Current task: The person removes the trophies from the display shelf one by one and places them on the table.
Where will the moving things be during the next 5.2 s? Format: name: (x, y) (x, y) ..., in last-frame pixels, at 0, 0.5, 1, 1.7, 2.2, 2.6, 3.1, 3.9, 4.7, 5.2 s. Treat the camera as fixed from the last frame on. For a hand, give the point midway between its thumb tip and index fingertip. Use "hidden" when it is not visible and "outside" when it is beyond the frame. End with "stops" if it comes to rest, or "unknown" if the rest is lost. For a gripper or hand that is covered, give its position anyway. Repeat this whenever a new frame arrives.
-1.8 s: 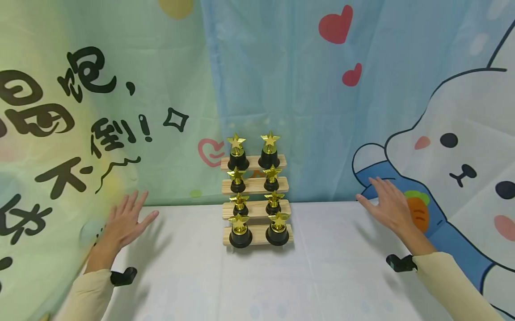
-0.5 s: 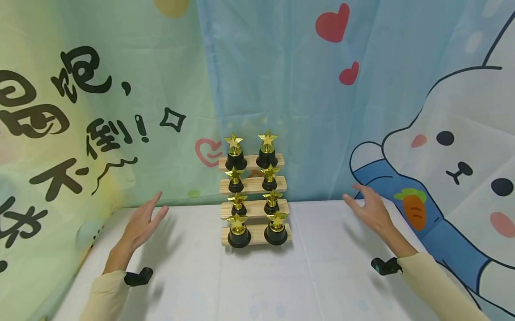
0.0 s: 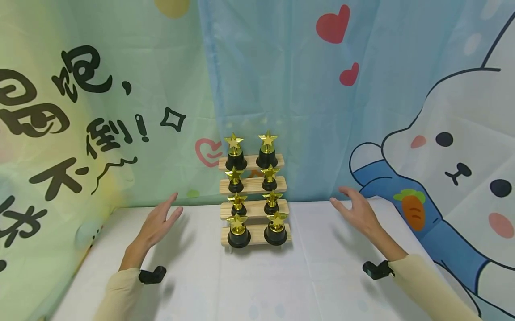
large gold star trophy: (276, 229) (276, 229) (276, 229) (276, 229) (275, 231) (275, 231) (275, 232) (269, 239) (252, 261) (242, 276)
left hand: (193, 199) (216, 199) (235, 207) stops
right hand: (343, 193) (326, 202) (308, 209) (289, 226) (284, 228) (284, 229) (284, 229) (279, 236) (263, 259) (251, 270)

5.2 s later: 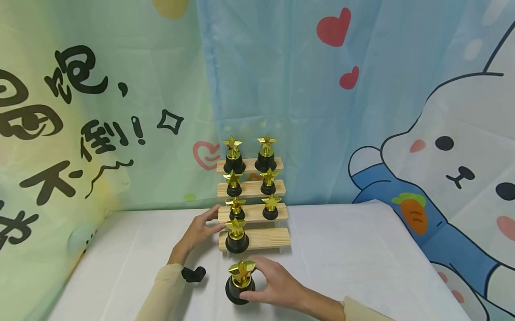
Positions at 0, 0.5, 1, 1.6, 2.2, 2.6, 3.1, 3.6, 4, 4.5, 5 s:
large gold star trophy: (241, 283) (233, 291) (228, 291) (218, 293) (215, 295) stops
right hand: (250, 276) (242, 285) (238, 284) (229, 287) (226, 288) (225, 290) (226, 292) (225, 293) (230, 290) (246, 265) (259, 239)

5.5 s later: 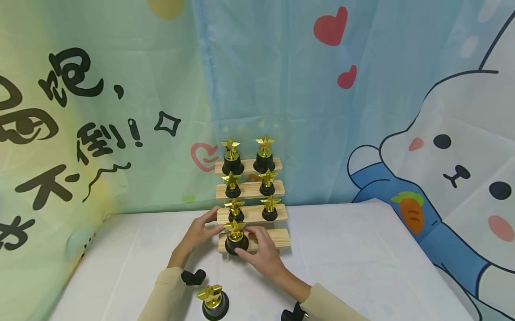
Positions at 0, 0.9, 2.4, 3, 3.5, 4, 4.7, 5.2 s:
large gold star trophy: (236, 239) (235, 239) (247, 281) (247, 285) (247, 288) stops
right hand: (252, 235) (247, 236) (257, 277) (256, 280) stops

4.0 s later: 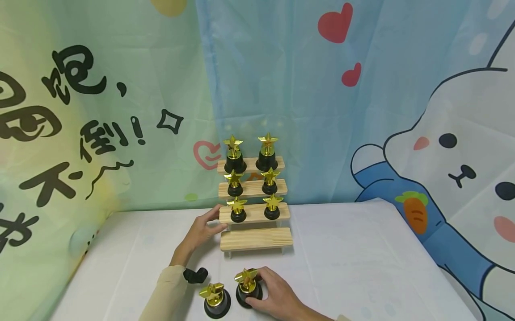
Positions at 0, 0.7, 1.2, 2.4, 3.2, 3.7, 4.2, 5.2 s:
right hand: (257, 281) (256, 281) (257, 282) (278, 249) (288, 210) (283, 206) (281, 209) (281, 213)

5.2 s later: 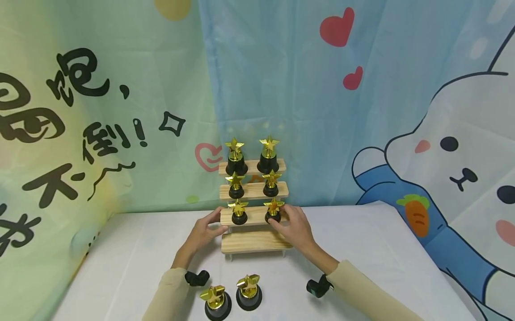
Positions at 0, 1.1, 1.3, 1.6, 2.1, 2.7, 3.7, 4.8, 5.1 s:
small gold star trophy: (274, 211) (274, 228) (276, 234) (279, 245) (281, 259) (282, 275) (283, 284) stops
right hand: (282, 215) (284, 230) (284, 236) (288, 247) (289, 259) (291, 274) (290, 281) (296, 272) (299, 255)

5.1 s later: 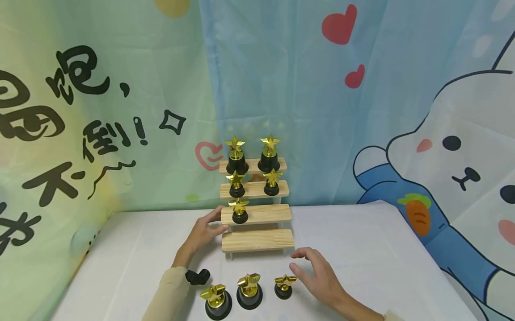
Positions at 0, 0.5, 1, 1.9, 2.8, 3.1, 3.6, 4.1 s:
right hand: (300, 254) (295, 234) (287, 220) (257, 204) (249, 205) (250, 205) (253, 205) (256, 210)

